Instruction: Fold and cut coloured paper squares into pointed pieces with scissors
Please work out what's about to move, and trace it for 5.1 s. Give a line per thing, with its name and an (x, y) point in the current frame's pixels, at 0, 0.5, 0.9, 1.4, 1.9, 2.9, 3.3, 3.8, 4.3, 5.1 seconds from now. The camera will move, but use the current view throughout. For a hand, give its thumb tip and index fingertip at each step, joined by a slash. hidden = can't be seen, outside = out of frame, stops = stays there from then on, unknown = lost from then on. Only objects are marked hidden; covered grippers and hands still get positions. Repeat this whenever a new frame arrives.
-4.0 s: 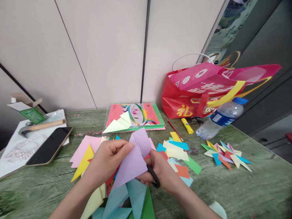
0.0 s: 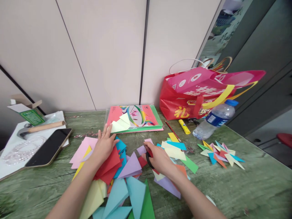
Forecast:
black-handled scissors: (149, 157) (154, 145) (167, 143) (164, 148) (147, 161) (154, 151) (142, 167) stops
small purple paper offcut: (143, 149) hidden hidden hidden (158, 144) stops
large folded pale yellow paper triangle: (120, 124) (141, 123) (148, 138) (144, 139) (119, 123) (116, 124) (122, 128) stops
left hand: (117, 138)/(118, 136) (121, 136)/(128, 129) (124, 139)/(135, 138) (140, 143)/(139, 156) (123, 131)/(121, 144) (122, 132)/(124, 144) (130, 136)/(131, 145) (131, 138)/(133, 148) stops
right hand: (145, 156)/(142, 146) (153, 138)/(145, 138) (159, 136)/(155, 131) (152, 140)/(153, 133) (135, 164)/(139, 156) (139, 156)/(144, 148) (132, 182)/(131, 167) stops

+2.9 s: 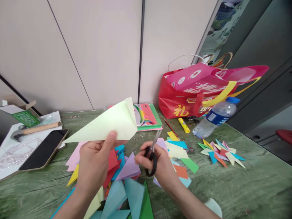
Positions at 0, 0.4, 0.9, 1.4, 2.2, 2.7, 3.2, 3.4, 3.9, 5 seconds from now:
black-handled scissors: (151, 153) (139, 171) (140, 170) (141, 170) (140, 169) (140, 168) (140, 168) (141, 168) (140, 167) (142, 169)
large folded pale yellow paper triangle: (109, 126) (117, 130) (120, 131) (120, 131) (119, 131) (119, 131) (118, 130) (119, 130) (119, 129) (126, 136)
left hand: (117, 134)/(120, 146) (127, 137)/(127, 148) (128, 140)/(130, 150) (127, 139)/(129, 150) (126, 139)/(128, 150) (127, 140)/(130, 151) (127, 140)/(130, 151) (127, 140)/(130, 152) (126, 139)/(128, 151) (132, 145)/(132, 152)
right hand: (136, 158)/(142, 149) (128, 188)/(127, 171) (130, 188)/(128, 168) (129, 189)/(128, 168) (129, 187)/(128, 169) (129, 186)/(129, 171) (129, 184)/(129, 171) (128, 183)/(129, 171) (127, 181)/(130, 173) (129, 185)/(133, 167)

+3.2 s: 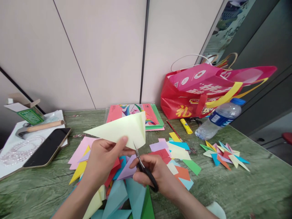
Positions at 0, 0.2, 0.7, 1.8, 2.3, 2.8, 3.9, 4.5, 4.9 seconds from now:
large folded pale yellow paper triangle: (121, 130) (122, 129) (122, 129) (129, 135) stops
left hand: (129, 139)/(132, 151) (129, 139)/(132, 152) (129, 139)/(130, 150) (135, 144)/(135, 152) (135, 144)/(135, 153) (135, 146)/(136, 153) (136, 147)/(136, 153) (136, 147)/(136, 154) (137, 147)/(136, 156)
right hand: (132, 184)/(132, 171) (131, 182)/(131, 171) (130, 180)/(132, 172) (132, 184)/(135, 167) (131, 185)/(136, 168) (131, 182)/(137, 167) (132, 184)/(137, 170) (131, 181)/(139, 171) (131, 175)/(136, 169)

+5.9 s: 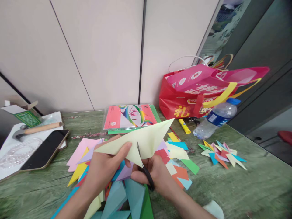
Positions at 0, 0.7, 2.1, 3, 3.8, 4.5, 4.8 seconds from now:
black-handled scissors: (145, 169) (145, 169) (147, 171) (139, 175) (146, 170) stops
large folded pale yellow paper triangle: (128, 145) (128, 146) (126, 145) (117, 147) (127, 155) stops
smaller folded pale yellow paper piece: hidden hidden hidden (140, 137) (155, 142) stops
left hand: (131, 143)/(128, 164) (133, 145)/(130, 162) (132, 145)/(130, 163) (123, 136)/(123, 132) (134, 144)/(134, 140) stops
right hand: (130, 181)/(135, 175) (131, 181)/(132, 169) (131, 175)/(133, 169) (133, 202)/(123, 164) (132, 187)/(129, 159) (129, 182)/(131, 159) (129, 183)/(132, 162)

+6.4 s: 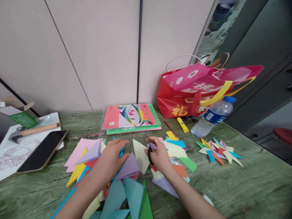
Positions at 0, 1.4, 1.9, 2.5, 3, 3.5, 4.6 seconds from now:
black-handled scissors: (150, 154) (157, 146) (142, 160) stops
smaller folded pale yellow paper piece: (141, 156) (137, 144) (120, 126) (129, 134) stops
left hand: (128, 153)/(132, 144) (137, 149)/(139, 137) (122, 139)/(120, 127) (128, 146)/(129, 135) (128, 148)/(129, 135) (127, 147)/(129, 135) (128, 147)/(127, 129)
right hand: (147, 150)/(147, 141) (145, 144)/(152, 137) (130, 171)/(132, 156) (131, 171)/(130, 159) (131, 173)/(131, 160) (132, 176)/(131, 161) (130, 167)/(132, 164)

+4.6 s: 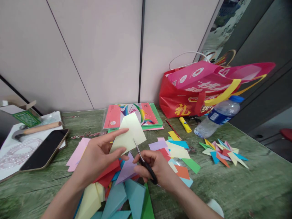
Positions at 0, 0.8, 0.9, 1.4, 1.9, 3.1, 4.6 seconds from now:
black-handled scissors: (144, 162) (142, 166) (143, 166) (143, 166) (144, 166) (145, 165) (148, 171)
smaller folded pale yellow paper piece: (129, 134) (130, 141) (131, 142) (131, 142) (131, 142) (129, 144) (130, 155)
left hand: (129, 148)/(128, 129) (132, 146)/(136, 150) (133, 147)/(137, 151) (132, 148)/(135, 156) (133, 148)/(135, 159) (129, 145)/(126, 157) (132, 148)/(125, 162)
right hand: (132, 169)/(134, 165) (130, 177)/(133, 167) (130, 176)/(135, 167) (131, 176)/(134, 167) (131, 174)/(134, 167) (132, 169)/(136, 168) (131, 180)/(128, 161)

